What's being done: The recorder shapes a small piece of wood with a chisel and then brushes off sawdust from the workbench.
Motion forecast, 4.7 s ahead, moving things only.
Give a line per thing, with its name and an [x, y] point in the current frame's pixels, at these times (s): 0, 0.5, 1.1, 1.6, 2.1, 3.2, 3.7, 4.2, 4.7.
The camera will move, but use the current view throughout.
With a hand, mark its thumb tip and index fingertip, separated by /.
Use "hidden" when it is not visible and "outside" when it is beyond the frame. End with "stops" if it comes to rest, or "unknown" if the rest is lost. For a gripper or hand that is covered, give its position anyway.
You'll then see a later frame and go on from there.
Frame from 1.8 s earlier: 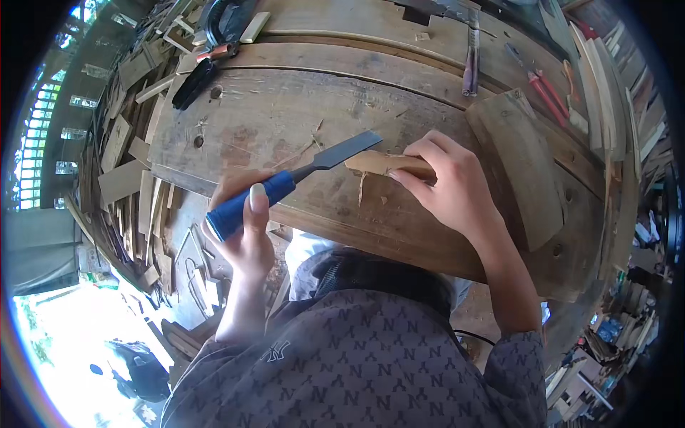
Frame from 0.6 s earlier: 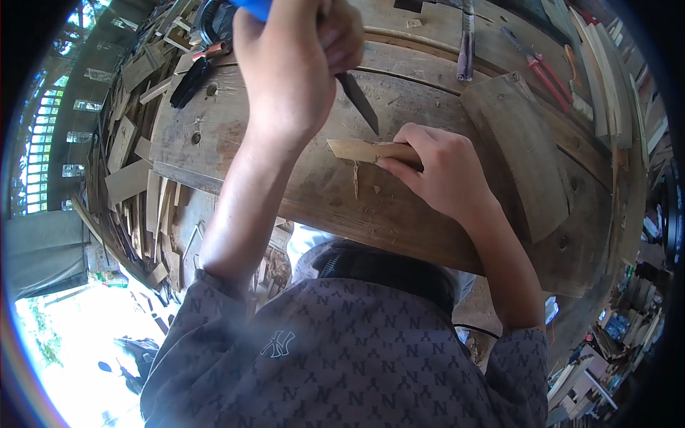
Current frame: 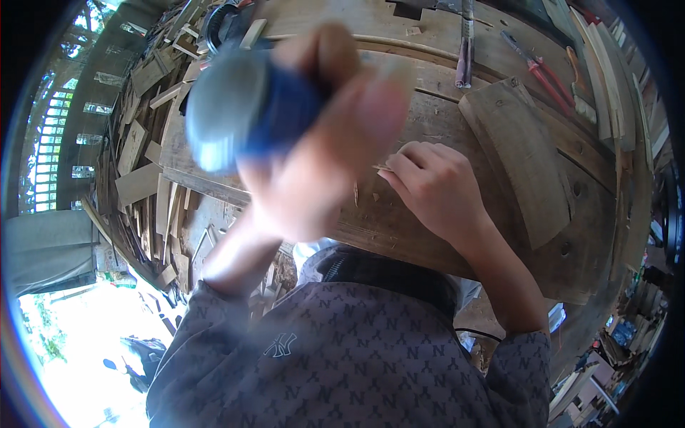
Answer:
blue-handled chisel: [284, 109] [410, 247] [395, 245] [394, 254] [400, 253] [405, 244] [402, 237] [401, 234] [407, 244]
small thin shaped wood piece: [381, 168] [375, 162] [370, 171] [370, 164] [373, 161] [374, 158] [377, 155] [377, 153] [383, 157]
left hand: [380, 80]/[335, 119] [445, 316]/[437, 309] [429, 322]/[417, 312] [431, 329]/[415, 321] [438, 326]/[417, 318] [442, 320]/[433, 312] [445, 320]/[433, 311] [443, 317]/[436, 304] [445, 331]/[436, 317]
right hand: [390, 174]/[400, 169] [401, 181]/[395, 163] [398, 205]/[391, 174] stops

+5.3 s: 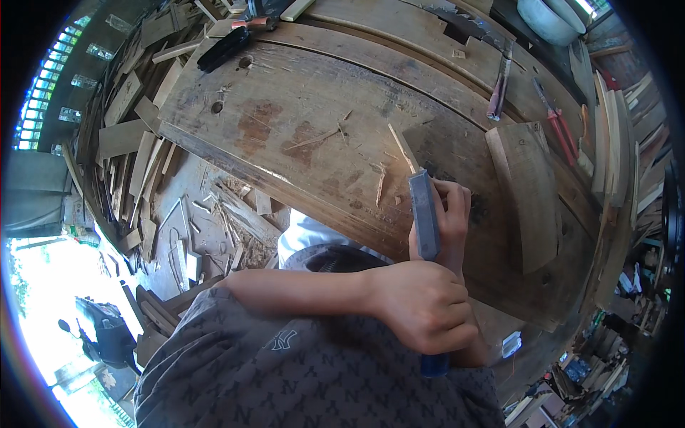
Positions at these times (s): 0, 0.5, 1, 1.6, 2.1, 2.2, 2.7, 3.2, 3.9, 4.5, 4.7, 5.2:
blue-handled chisel: [429, 258] [428, 250] [429, 257] [430, 248] [430, 239] [433, 240] [434, 238] [446, 237] [524, 83] [390, 70] [385, 72] [384, 71]
small thin shaped wood piece: [413, 165] [408, 161] [411, 165] [411, 165] [405, 160] [409, 161] [408, 156] [418, 155] [409, 130] [414, 168] [414, 166] [419, 170]
left hand: [456, 333]/[444, 322] [455, 322]/[442, 314] [454, 332]/[441, 322] [458, 335]/[450, 317] [461, 318]/[455, 307] [461, 318]/[456, 307] [465, 308]/[460, 299] [463, 315]/[468, 300] [553, 146]/[534, 118] outside/[381, 9] outside/[365, 18] outside/[348, 27]
right hand: [415, 210]/[422, 172] [414, 211]/[423, 172] [415, 212]/[425, 174] [414, 216]/[425, 176] [419, 202]/[415, 186] [414, 208]/[416, 177] [418, 209]/[419, 174] [424, 204]/[425, 179] [435, 194]/[436, 178] stops

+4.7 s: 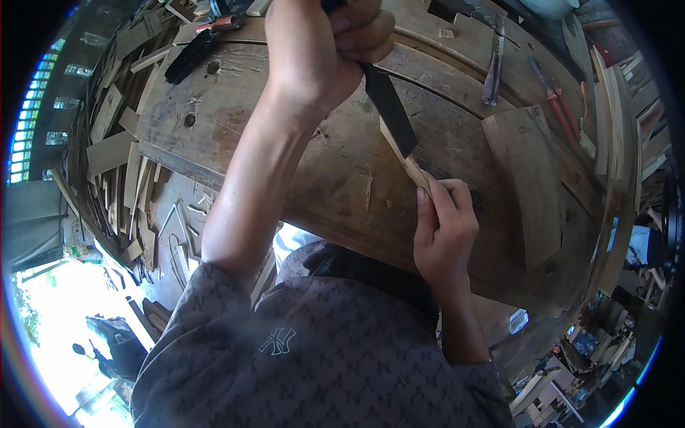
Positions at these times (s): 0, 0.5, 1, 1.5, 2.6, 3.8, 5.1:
blue-handled chisel: [366, 66] [366, 65] [363, 54] [351, 58] [335, 71] [302, 45] [324, 58]
small thin shaped wood piece: [409, 164] [415, 167] [408, 164] [408, 167] [408, 176] [386, 167] [402, 166]
left hand: outside/[336, 4] outside/[319, 16] outside outside outside/[298, 9] [264, 24]/[274, 39] [399, 104]/[408, 108]
right hand: [424, 195]/[424, 174] [428, 194]/[429, 174] [423, 197]/[424, 176] [421, 198]/[423, 178] [412, 198]/[415, 178] [399, 198]/[403, 164] [424, 167]/[424, 170]

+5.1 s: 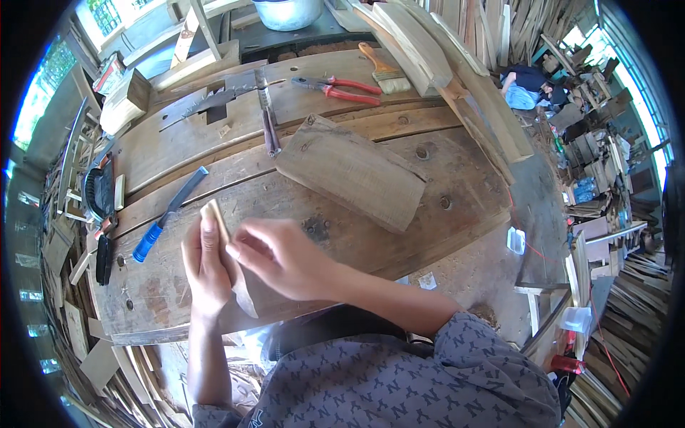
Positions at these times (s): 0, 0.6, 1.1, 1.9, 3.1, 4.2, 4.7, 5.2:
small thin shaped wood piece: [231, 257] [265, 220] [257, 218] [228, 181] [211, 208] [203, 207] [196, 206] [208, 205]
purple sandpaper roll: [270, 132] [270, 132] [270, 132] [280, 131] [189, 181] [195, 165] [186, 166] [187, 183]
left hand: [203, 224]/[219, 215] [264, 169]/[289, 193] [249, 161]/[266, 196] [208, 144]/[231, 150] [210, 157]/[224, 164] [198, 171]/[220, 163] [193, 170]/[213, 170] [210, 164]/[227, 159]
right hand: [231, 251]/[241, 249] [267, 206]/[271, 218] [293, 186]/[295, 196] [268, 116]/[274, 98] [203, 184]/[197, 171] [203, 183]/[189, 163] [200, 180]/[184, 160] [201, 188]/[186, 168]

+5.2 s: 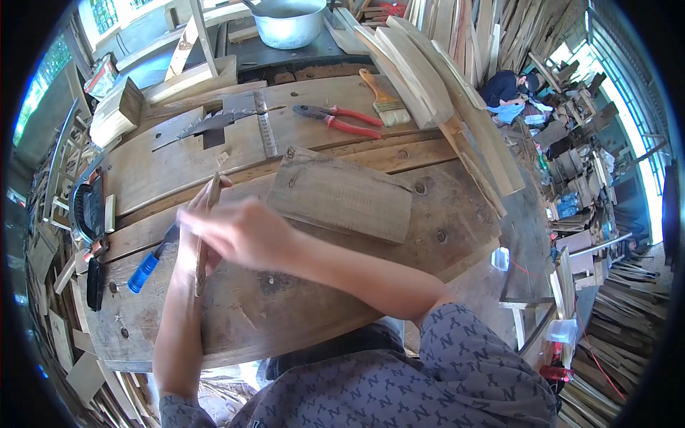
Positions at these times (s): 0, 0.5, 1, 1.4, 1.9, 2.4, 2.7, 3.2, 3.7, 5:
purple sandpaper roll: [185, 218] [192, 213] [191, 211] [188, 211] [191, 211] [200, 189] [182, 228] [184, 223] [189, 213] [190, 202]
left hand: [206, 195]/[222, 189] [205, 184]/[224, 181] [201, 184]/[219, 177] [194, 184]/[212, 173] [192, 181]/[212, 171] [198, 186]/[219, 175] [194, 198]/[212, 180] [199, 194]/[214, 179] [196, 193]/[213, 180] [192, 192]/[210, 181]
right hand: [200, 223]/[183, 203] [209, 218]/[192, 197] [210, 214]/[192, 194] [204, 219]/[184, 197] [206, 232]/[181, 204] [211, 221]/[186, 191] [204, 243]/[179, 216] [204, 241]/[184, 211] [202, 227]/[188, 202] [201, 225]/[188, 202]

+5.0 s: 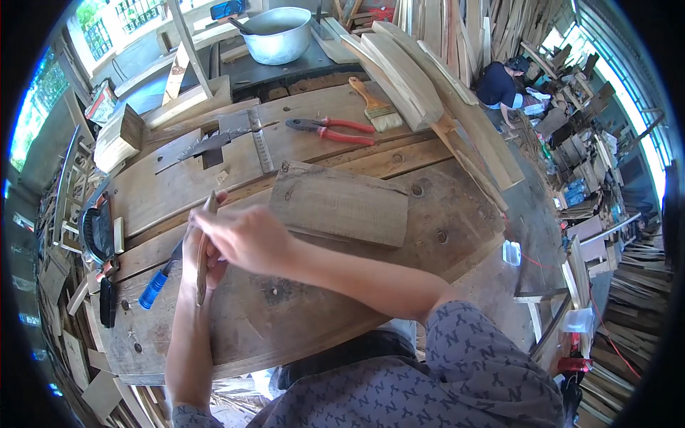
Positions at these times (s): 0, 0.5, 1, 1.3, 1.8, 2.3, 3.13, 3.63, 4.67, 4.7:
small thin shaped wood piece: [203, 249] [206, 247] [215, 253] [192, 242] [190, 242] [202, 240] [208, 242] stops
purple sandpaper roll: [197, 218] [203, 210] [204, 224] [209, 218] [206, 213] [208, 211] [195, 264] [194, 275] [193, 245] [195, 232]
left hand: [200, 209]/[217, 198] [205, 212]/[221, 198] [212, 208]/[232, 196] [196, 207]/[211, 185] [194, 207]/[211, 185] [197, 203]/[214, 187] [198, 197]/[217, 189] [205, 200]/[224, 194] [198, 200]/[215, 195] [201, 200]/[217, 195]
right hand: [208, 240]/[195, 219] [207, 236]/[194, 218] [222, 231]/[199, 213] [223, 227]/[201, 208] [218, 221]/[201, 196] [218, 219]/[204, 198] [214, 269]/[189, 256] [212, 281]/[188, 269] [208, 266]/[188, 253] [208, 251]/[191, 237]

